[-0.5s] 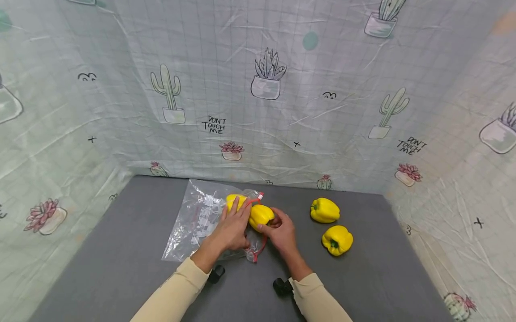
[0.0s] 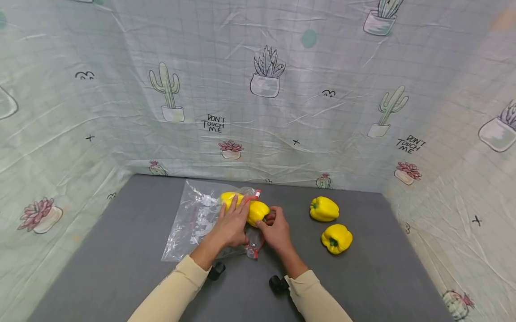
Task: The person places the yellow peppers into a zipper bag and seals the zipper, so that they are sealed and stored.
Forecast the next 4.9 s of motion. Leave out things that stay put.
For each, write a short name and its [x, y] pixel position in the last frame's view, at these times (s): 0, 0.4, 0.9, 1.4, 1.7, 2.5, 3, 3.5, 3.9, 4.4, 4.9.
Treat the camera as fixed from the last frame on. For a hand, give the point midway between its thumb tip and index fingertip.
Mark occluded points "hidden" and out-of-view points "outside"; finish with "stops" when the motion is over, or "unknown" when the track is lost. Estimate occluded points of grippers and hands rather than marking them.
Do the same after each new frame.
yellow bell pepper: [231, 200] [225, 203] [221, 203] [215, 205] [210, 205] [204, 205] stops
yellow bell pepper: [256, 213] [254, 210] [250, 211] [243, 209] [236, 206] [231, 205] stops
right hand: [262, 215] [258, 213] [252, 216] [251, 217] [243, 216] [244, 219] [266, 213] [295, 209] [321, 208] [341, 215] [339, 233]

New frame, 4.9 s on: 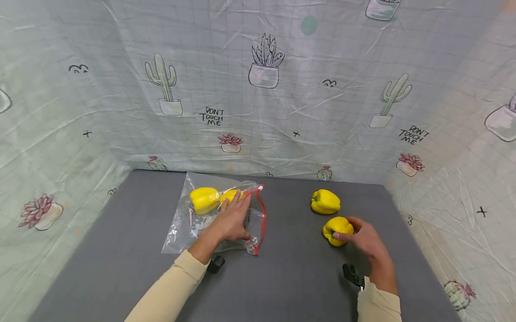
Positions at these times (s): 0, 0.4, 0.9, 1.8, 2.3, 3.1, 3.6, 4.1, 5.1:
yellow bell pepper: [338, 231] [336, 232] [331, 232] [308, 229] [299, 227] [275, 225] [257, 223] [252, 225] [247, 226]
right hand: [340, 226] [340, 228] [334, 229] [309, 228] [299, 225] [274, 222] [256, 221] [253, 218] [244, 219]

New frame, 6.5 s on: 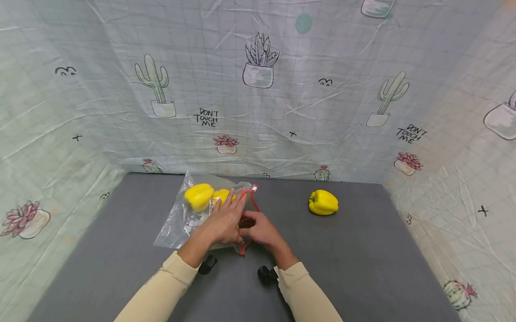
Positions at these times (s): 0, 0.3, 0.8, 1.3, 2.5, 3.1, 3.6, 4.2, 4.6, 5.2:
yellow bell pepper: hidden [237, 229] hidden hidden [209, 234] stops
yellow bell pepper: [323, 202] [323, 202] [323, 202] [323, 202] [323, 202] [322, 202] [321, 200] [315, 201] [310, 202] [305, 203]
left hand: [244, 218] [244, 218] [242, 216] [239, 215] [237, 208] unknown
right hand: [233, 226] [234, 221] [230, 219] [226, 219] [296, 191] [330, 196] [324, 202] [317, 201] [312, 202] [307, 202]

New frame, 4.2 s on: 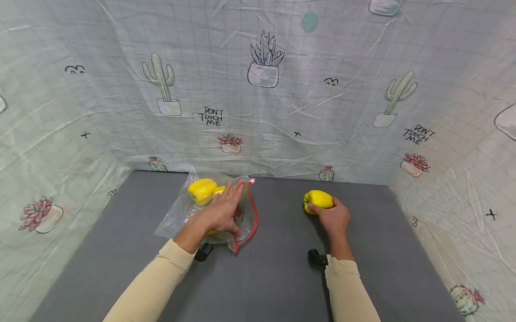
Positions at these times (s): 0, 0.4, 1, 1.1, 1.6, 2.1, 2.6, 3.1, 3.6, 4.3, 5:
yellow bell pepper: [318, 201] [314, 202] [308, 203] [307, 203] [301, 205] [294, 206] [287, 207] [278, 209] [269, 212] [256, 216] [249, 221]
right hand: [321, 202] [316, 202] [310, 202] [309, 203] [304, 204] [297, 205] [289, 206] [279, 208] [270, 210] [257, 214] [251, 216]

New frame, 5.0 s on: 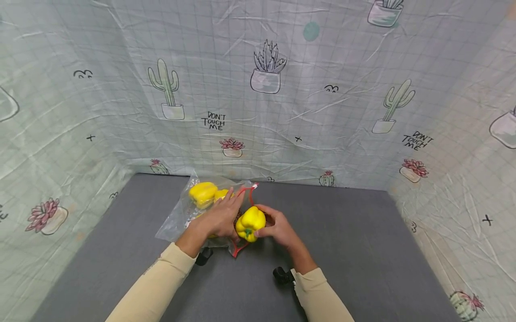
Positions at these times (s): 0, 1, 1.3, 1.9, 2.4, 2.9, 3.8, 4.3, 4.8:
yellow bell pepper: hidden [203, 217] [202, 217] [193, 217] [188, 214] stops
yellow bell pepper: [251, 224] [242, 227] [240, 227] [228, 232] [217, 236] [227, 231] stops
right hand: [253, 219] [240, 224] [239, 223] [237, 230] [230, 242] [262, 204] [257, 194] [259, 185] [258, 185]

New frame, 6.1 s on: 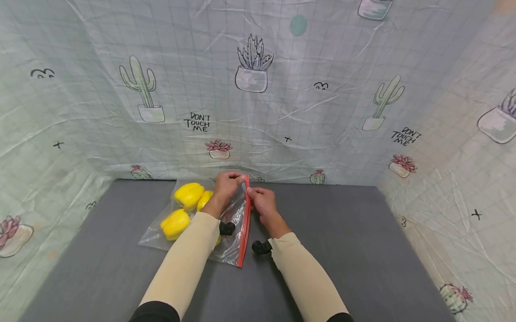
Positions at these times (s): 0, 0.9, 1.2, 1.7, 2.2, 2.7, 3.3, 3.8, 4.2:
right hand: [245, 191] [244, 195] [244, 197] [244, 199] [243, 203] [242, 205] [242, 209] [241, 212] [241, 215]

